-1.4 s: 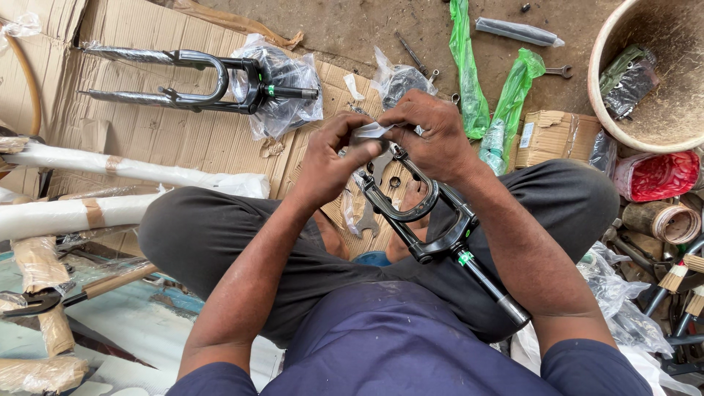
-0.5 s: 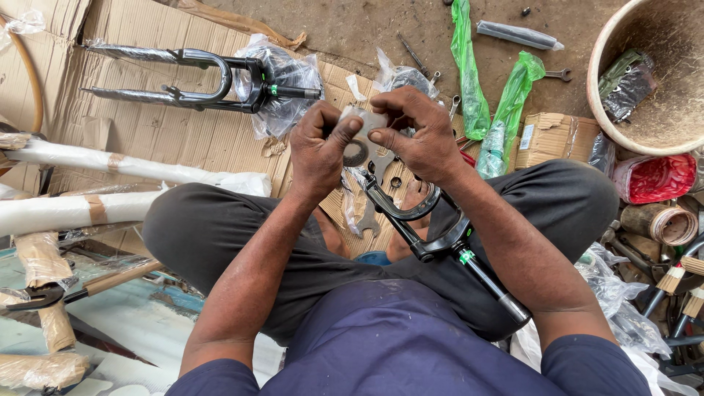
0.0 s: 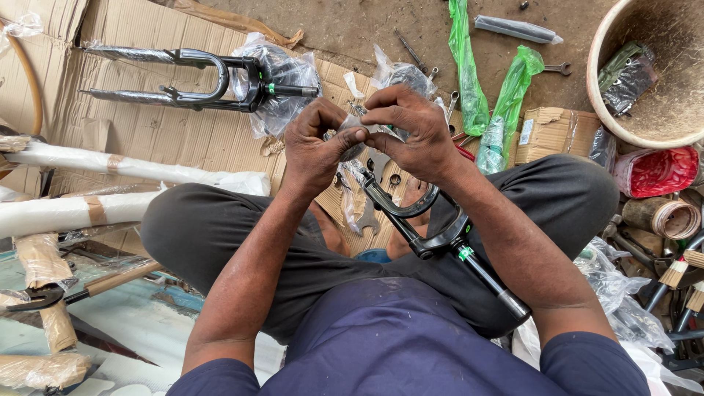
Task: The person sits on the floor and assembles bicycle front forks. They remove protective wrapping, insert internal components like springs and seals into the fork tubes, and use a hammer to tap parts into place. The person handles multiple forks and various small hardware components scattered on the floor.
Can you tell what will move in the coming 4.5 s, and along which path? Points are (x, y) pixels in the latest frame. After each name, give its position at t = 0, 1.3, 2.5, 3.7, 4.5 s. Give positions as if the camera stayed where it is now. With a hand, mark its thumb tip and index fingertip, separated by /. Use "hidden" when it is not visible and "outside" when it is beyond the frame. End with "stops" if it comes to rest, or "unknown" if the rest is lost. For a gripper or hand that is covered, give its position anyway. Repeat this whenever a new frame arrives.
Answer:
small clear plastic wrapper: (354, 128) (355, 120) (120, 54) hidden hidden
short cardboard tube: (351, 147) (348, 123) (389, 103) (386, 99) (459, 154)
left hand: (364, 133)/(343, 134) (329, 101)/(334, 104) (175, 86)/(211, 74) (327, 96)/(357, 99) (309, 94)/(349, 100)
right hand: (363, 142)/(364, 121) (365, 150)/(366, 144) (376, 132)/(380, 119) (379, 127)/(381, 114) (491, 177)/(471, 110)

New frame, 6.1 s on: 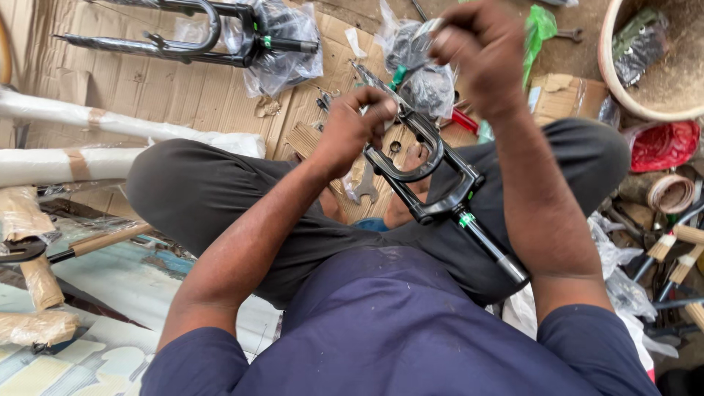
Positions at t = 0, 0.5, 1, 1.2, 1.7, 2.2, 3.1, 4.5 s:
black suspension fork: (436, 196) (426, 196) (416, 141) (383, 98) (430, 74) stops
metal ball bearing ring: (430, 31) (489, 18) outside outside (503, 32) (417, 64) (422, 64) (412, 69)
left hand: (394, 108)/(397, 108) (485, 277)/(503, 268) (487, 208)/(490, 185) (470, 126)/(467, 96) (466, 82)/(447, 49) (453, 95)/(437, 23) (442, 97)/(419, 32) (423, 94)/(421, 48)

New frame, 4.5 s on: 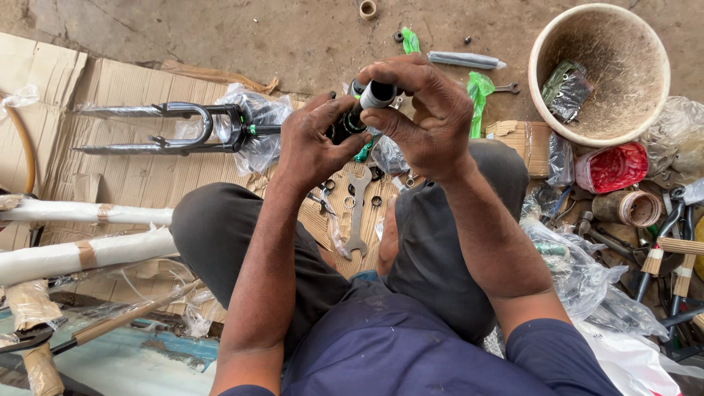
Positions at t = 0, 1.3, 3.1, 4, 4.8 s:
black suspension fork: (352, 119) (320, 104) (296, 94) (281, 73) (269, 55)
metal ball bearing ring: (349, 202) (349, 202) hidden (338, 184) (450, 79)
left hand: (366, 137)/(357, 103) (349, 96)/(333, 96) (294, 77)/(275, 71) (308, 88)/(286, 52) (294, 41)/(272, 27)
right hand: (364, 118)/(375, 74) (385, 39)/(351, 51) (354, 199)/(358, 186) (347, 189)/(347, 181) (476, 72)/(481, 65)

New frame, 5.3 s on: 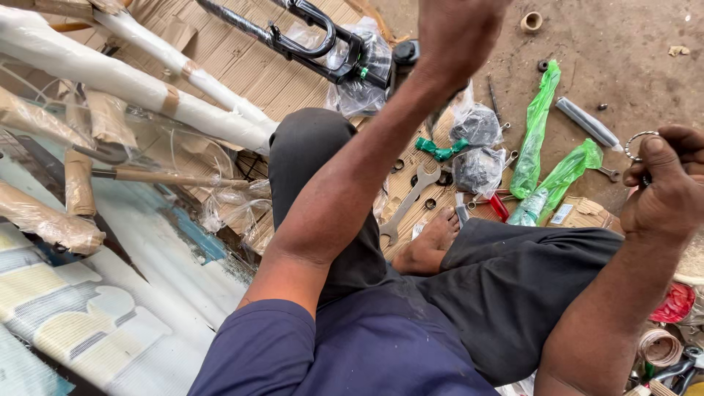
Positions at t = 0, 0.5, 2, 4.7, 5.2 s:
black suspension fork: (409, 57) (469, 70) (519, 73) hidden hidden
metal ball bearing ring: (642, 146) (619, 168) hidden hidden hidden
left hand: outside/(495, 5) (448, 23)/(459, 25) (472, 38)/(461, 26) unknown
right hand: (652, 137)/(668, 134) (622, 157)/(624, 149) (470, 198)/(465, 187) (422, 184)/(421, 179) (422, 185)/(418, 179)

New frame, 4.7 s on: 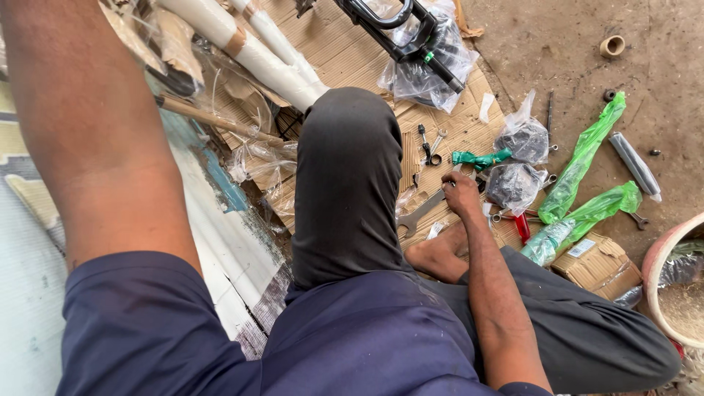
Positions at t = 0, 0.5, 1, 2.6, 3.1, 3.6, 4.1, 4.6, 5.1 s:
black suspension fork: (391, 22) (391, 22) (391, 22) hidden (461, 110) (534, 150) (545, 159) (541, 155) (538, 151)
metal ball bearing ring: hidden hidden hidden (478, 174) (535, 202) outside outside (586, 164) (590, 168)
right hand: (445, 185)/(445, 179) (444, 186)/(442, 179) (442, 188)/(442, 181) (472, 174)/(474, 164) (542, 201)/(543, 187) outside outside outside outside

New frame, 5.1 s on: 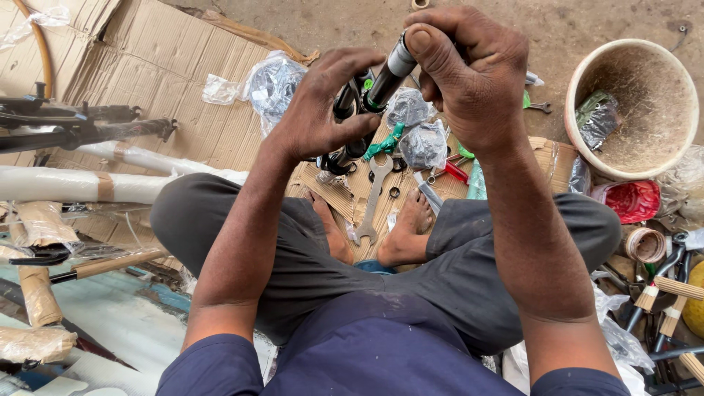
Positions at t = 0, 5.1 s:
left hand: (374, 120)/(379, 61) (421, 64)/(418, 61)
right hand: (420, 39)/(410, 35) (360, 237)/(361, 226)

